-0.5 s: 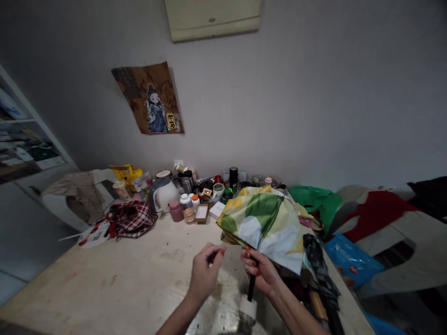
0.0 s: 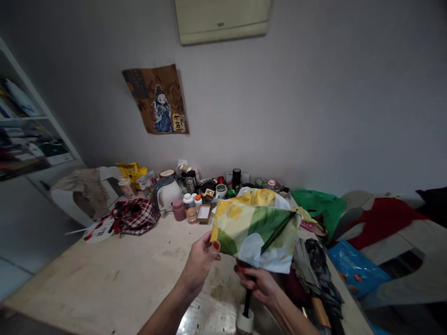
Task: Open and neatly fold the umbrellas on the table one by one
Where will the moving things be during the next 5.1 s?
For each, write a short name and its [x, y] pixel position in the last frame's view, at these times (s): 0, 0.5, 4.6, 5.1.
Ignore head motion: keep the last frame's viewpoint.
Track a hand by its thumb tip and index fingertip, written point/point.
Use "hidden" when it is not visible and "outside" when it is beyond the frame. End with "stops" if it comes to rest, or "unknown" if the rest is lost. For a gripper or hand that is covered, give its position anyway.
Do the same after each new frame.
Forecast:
yellow floral folding umbrella: [255, 233] [261, 234] hidden [246, 243]
left hand: [223, 241]/[225, 237] [201, 228]/[198, 229] [183, 232]/[176, 228] [224, 311]/[213, 304]
right hand: [240, 269]/[243, 271] [246, 262]/[250, 267] unknown

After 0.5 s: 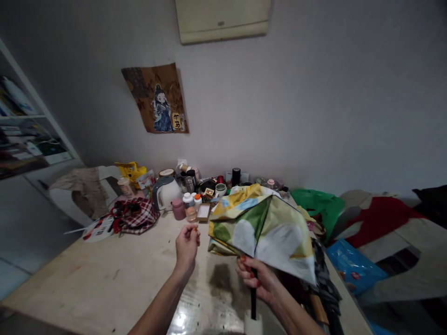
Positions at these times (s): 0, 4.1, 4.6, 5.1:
yellow floral folding umbrella: [260, 233] hidden [245, 241] [238, 233]
left hand: [200, 227]/[197, 228] [182, 231]/[175, 227] [224, 308]/[213, 302] [165, 215]/[161, 211]

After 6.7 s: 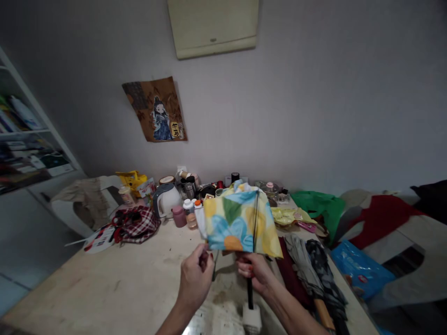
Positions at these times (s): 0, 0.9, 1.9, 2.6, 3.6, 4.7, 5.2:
left hand: [210, 255]/[209, 253] [222, 231]/[217, 224] [215, 231]/[217, 225] [215, 229]/[219, 227] [215, 237]/[212, 241] [226, 246]/[214, 223] [206, 238]/[200, 230]
right hand: [239, 254]/[247, 259] [263, 247]/[266, 260] [254, 246]/[257, 258] [247, 246]/[251, 256] [255, 248]/[257, 260] [239, 254]/[245, 259] [236, 253]/[243, 255]

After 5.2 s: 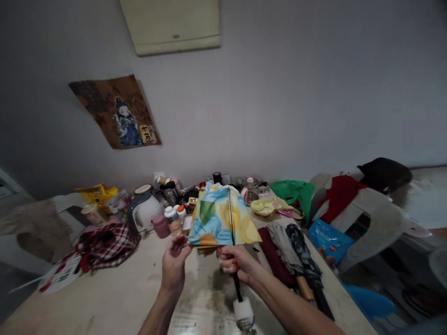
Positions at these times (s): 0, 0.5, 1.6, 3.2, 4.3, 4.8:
yellow floral folding umbrella: [223, 221] [213, 214] [227, 227] [207, 247] [206, 250] [204, 249]
left hand: [190, 245]/[182, 238] [193, 236]/[198, 234] [210, 249]/[220, 237] [203, 238]/[202, 235] [201, 248]/[202, 246] [202, 245]/[205, 245]
right hand: [221, 254]/[228, 254] [233, 239]/[238, 248] [229, 262]/[226, 269] [211, 293]/[209, 285] [213, 284]/[203, 280] unknown

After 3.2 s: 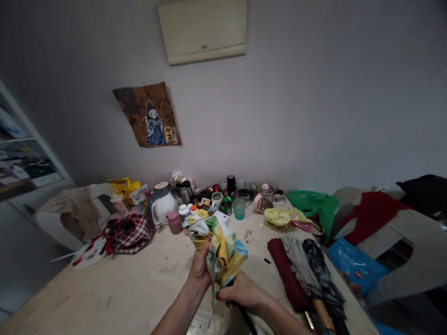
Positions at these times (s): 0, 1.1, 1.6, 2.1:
left hand: [215, 239]/[214, 236] [214, 249]/[214, 247] [215, 246]/[217, 247] [225, 239]/[218, 229]
right hand: [219, 297]/[217, 288] [221, 288]/[212, 282] unknown

